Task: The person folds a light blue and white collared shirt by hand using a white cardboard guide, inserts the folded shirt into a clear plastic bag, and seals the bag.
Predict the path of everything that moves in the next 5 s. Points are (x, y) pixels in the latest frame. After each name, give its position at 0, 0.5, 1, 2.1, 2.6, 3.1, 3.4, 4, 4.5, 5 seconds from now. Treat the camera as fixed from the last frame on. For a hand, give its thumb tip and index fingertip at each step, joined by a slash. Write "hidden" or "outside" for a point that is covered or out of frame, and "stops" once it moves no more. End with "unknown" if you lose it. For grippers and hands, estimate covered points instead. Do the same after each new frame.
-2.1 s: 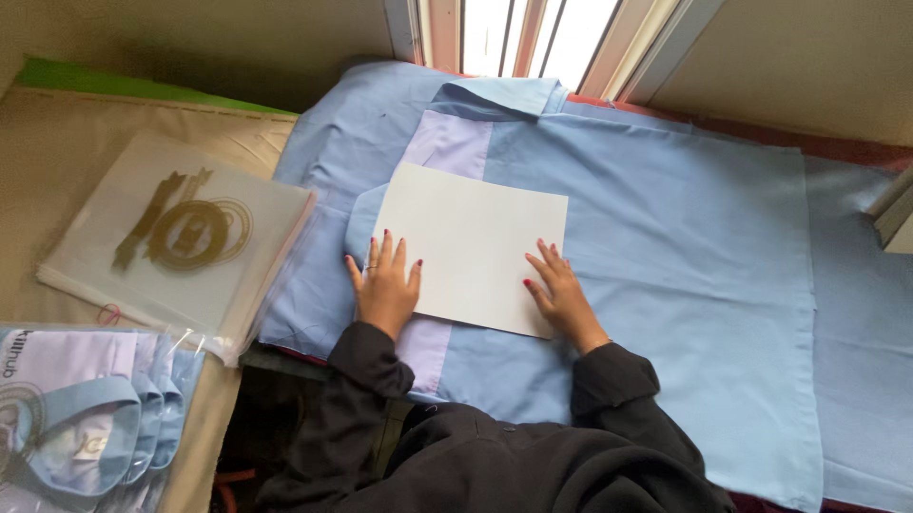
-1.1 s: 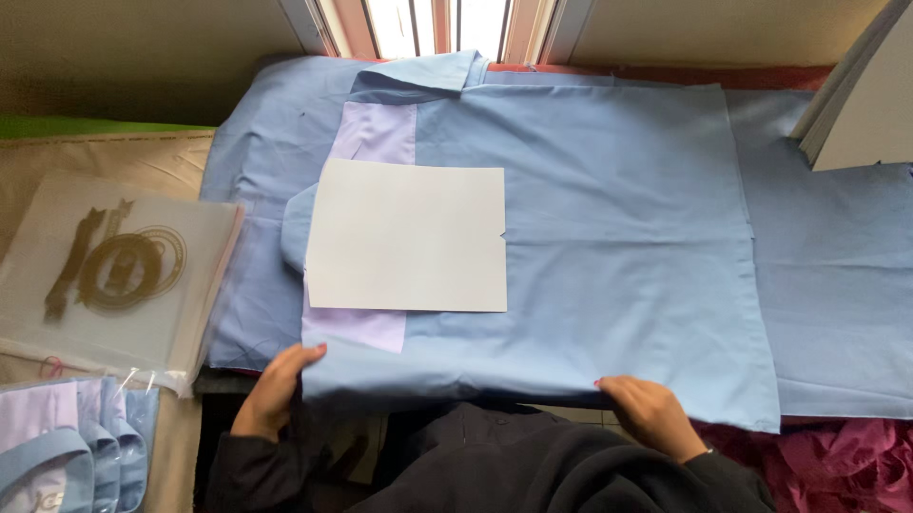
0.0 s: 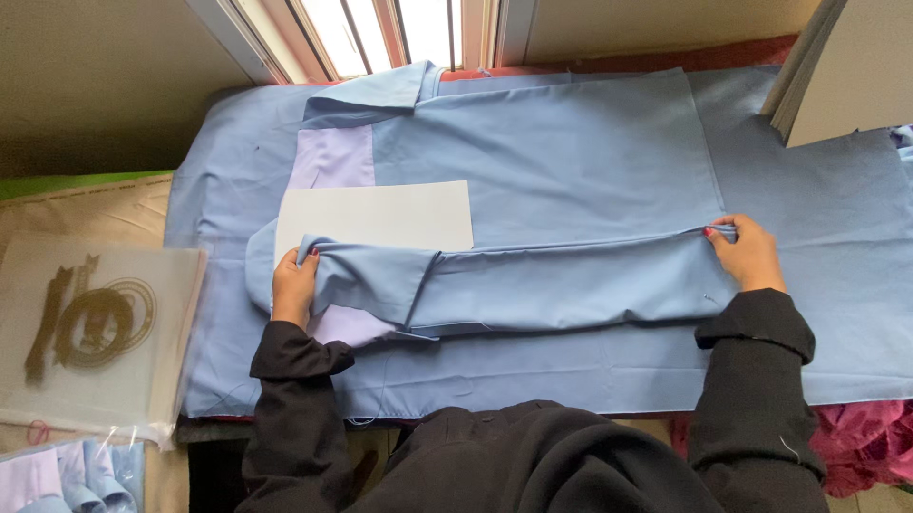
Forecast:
light blue and white collared shirt: (499, 214) (496, 217) (503, 212) (504, 231) (516, 227) (520, 219) (512, 228) (495, 222) (496, 248) (502, 248)
white cardboard folding guide: (375, 231) (375, 231) (375, 231) (375, 231) (387, 230) (397, 214) (395, 221) (395, 221) hidden hidden
left hand: (316, 252)/(318, 250) (302, 331)/(274, 323) (309, 322)/(257, 309) (334, 215)/(330, 228) (331, 208)/(325, 193) (339, 190)/(340, 183) (339, 138)/(329, 108) (310, 120)/(320, 121) (313, 269)/(323, 266) (301, 216)/(321, 203)
right hand: (707, 231)/(715, 227) (719, 263)/(739, 266) (730, 258)/(757, 250) (440, 262)/(444, 259) (451, 228)/(453, 211) (455, 199)/(451, 177) (534, 117)/(520, 88) (625, 97)/(609, 95) (707, 206)/(694, 214) (696, 205)/(685, 183)

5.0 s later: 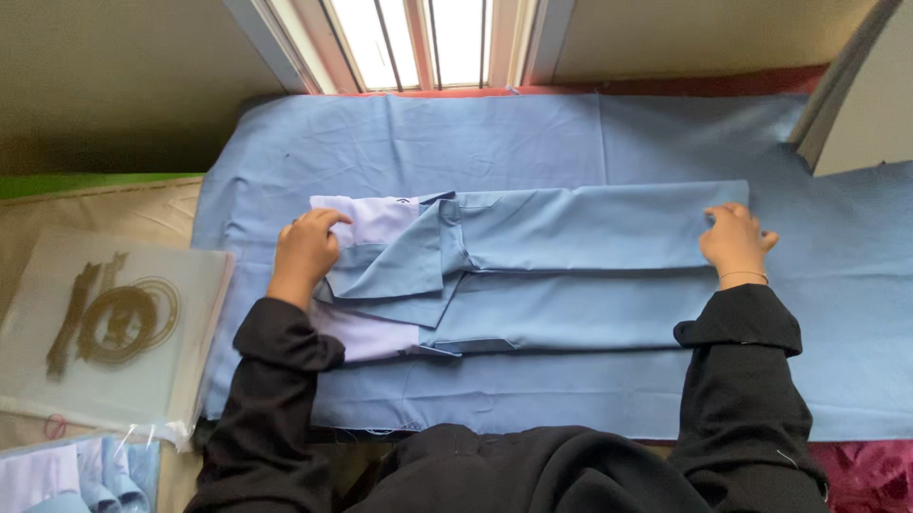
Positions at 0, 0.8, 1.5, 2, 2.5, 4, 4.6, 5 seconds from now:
light blue and white collared shirt: (521, 271) (530, 275) (512, 285) (519, 280) (519, 280) (484, 286) (486, 278) (489, 279)
left hand: (326, 235)/(346, 222) (389, 271)/(383, 241) (367, 312)/(372, 309) (344, 263)/(346, 271) (413, 300)/(403, 264) (693, 233)/(671, 235) (691, 233)/(697, 215) (708, 251)/(707, 247)
right hand: (717, 235)/(706, 213) (584, 212)/(585, 204) (459, 290)/(457, 235) (460, 244)/(471, 255) (428, 292)/(427, 264) (702, 273)/(704, 244) (691, 300)/(700, 279) (718, 299)/(734, 283)

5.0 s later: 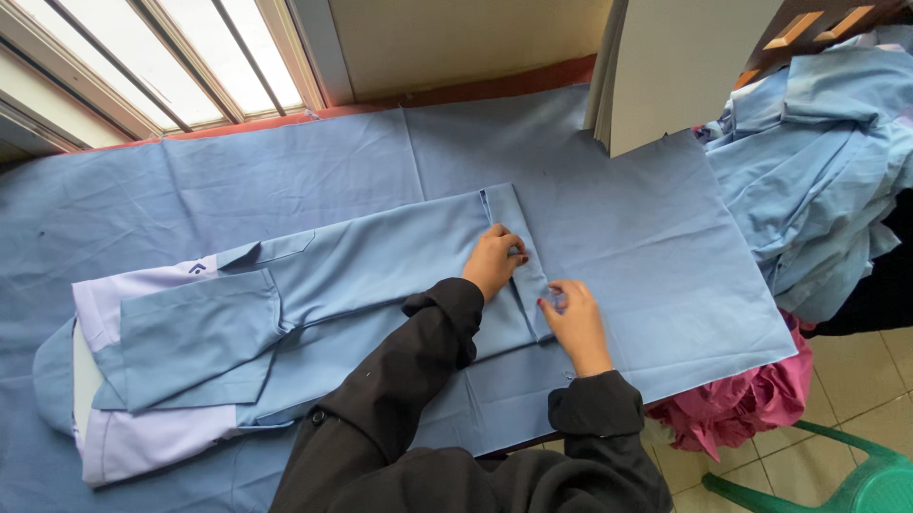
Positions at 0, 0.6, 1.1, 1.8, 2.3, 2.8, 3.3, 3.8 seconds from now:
light blue and white collared shirt: (307, 328) (313, 322) (337, 305) (204, 346) (209, 359) (207, 361) (124, 253) (284, 302)
left hand: (524, 257)/(524, 253) (536, 264)/(529, 258) (541, 255)/(528, 235) (103, 365)/(112, 340) (106, 388)/(92, 380) (112, 441)/(78, 460) outside (218, 399)/(230, 394)
right hand: (540, 304)/(552, 285) (509, 324)/(516, 307) (348, 348)/(349, 302) (124, 444)/(91, 430) (84, 337)/(46, 333) (106, 336)/(100, 312) (104, 123)/(111, 94) (373, 367)/(364, 349)

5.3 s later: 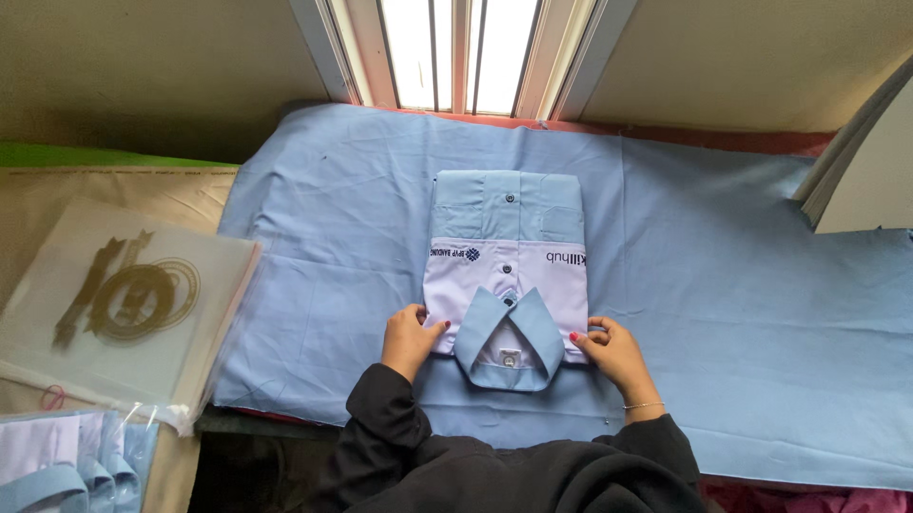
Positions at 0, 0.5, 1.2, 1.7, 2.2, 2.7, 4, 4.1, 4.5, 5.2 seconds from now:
light blue and white collared shirt: (506, 274) (506, 271) (502, 273) (505, 262) (505, 259) (504, 259) (578, 286) (572, 294) (583, 296) (493, 310)
left hand: (446, 323)/(424, 313) (426, 283)/(401, 296) (445, 172)/(445, 177) (448, 180)/(428, 188) (450, 188)/(444, 195) (451, 211)/(435, 188) (560, 326)/(553, 321) (559, 330)/(558, 335) (576, 350)/(546, 299) (249, 347)/(214, 323)
right hand: (573, 336)/(580, 325) (588, 300)/(597, 289) (566, 173)/(569, 181) (560, 177)/(590, 176) (548, 200)/(552, 183) (547, 210)/(552, 186) (583, 217)/(590, 208) (577, 226)/(584, 216) (615, 211)/(625, 224) (270, 290)/(228, 284)

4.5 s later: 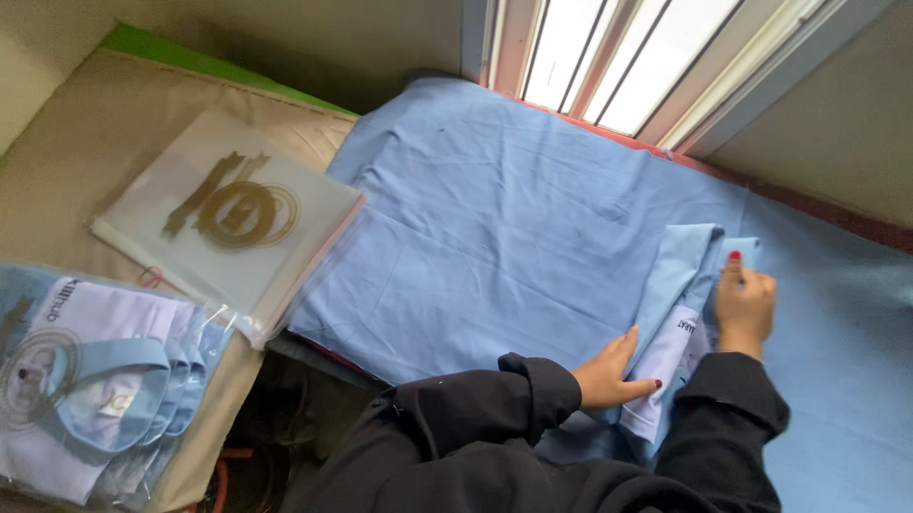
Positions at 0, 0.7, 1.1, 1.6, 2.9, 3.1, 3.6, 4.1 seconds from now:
light blue and white collared shirt: (682, 335) (638, 324) (638, 324) (638, 324) (715, 333) (728, 329) (757, 317) (736, 338)
clear plastic bag with gold logo: (231, 221) (231, 221) (266, 213) (478, 218) (502, 215) stops
left hand: (654, 386)/(630, 327) (340, 289)/(317, 257) (315, 296)/(319, 277) (433, 298)/(449, 290) (596, 270)/(571, 242) (609, 257)/(583, 234) (687, 304)/(684, 253) (489, 316)/(494, 296)
right hand: (730, 258)/(732, 275) (374, 242)/(340, 225) (369, 227)/(360, 226) (525, 299)/(521, 293) (721, 274)/(735, 274) (729, 279)/(770, 254) (672, 244)/(688, 251) (712, 268)/(711, 263)

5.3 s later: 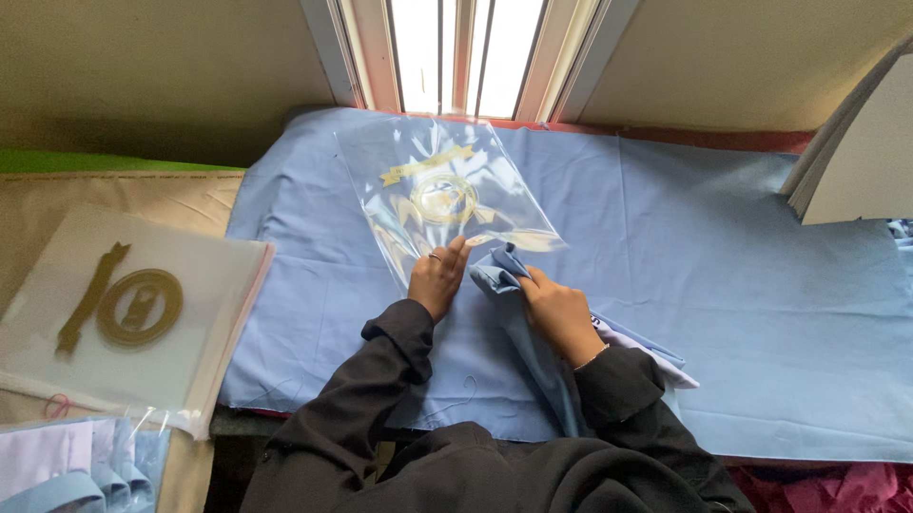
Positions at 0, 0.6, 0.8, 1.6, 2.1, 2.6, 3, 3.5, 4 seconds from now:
light blue and white collared shirt: (564, 335) (578, 325) (590, 295) (553, 275) (548, 278) (537, 283) (539, 259) (542, 262) (547, 259)
clear plastic bag with gold logo: (445, 200) (522, 230) (556, 230) (536, 246) (534, 245) (524, 248) (529, 222) (528, 229) (534, 228)
left hand: (446, 268)/(464, 241) (549, 328)/(599, 284) (563, 372)/(617, 350) (491, 254)/(495, 245) (476, 281)/(505, 283) (509, 336)/(505, 324) (477, 311)/(476, 301) (482, 347)/(494, 346) (517, 369)/(510, 342)
right hand: (526, 292)/(521, 282) (534, 272)/(538, 252) (560, 241)/(562, 232) (533, 209)/(544, 192) (505, 239)/(507, 221) (557, 255)/(572, 227) (550, 339)/(548, 314) (537, 370)/(549, 335) (551, 347)/(546, 332)

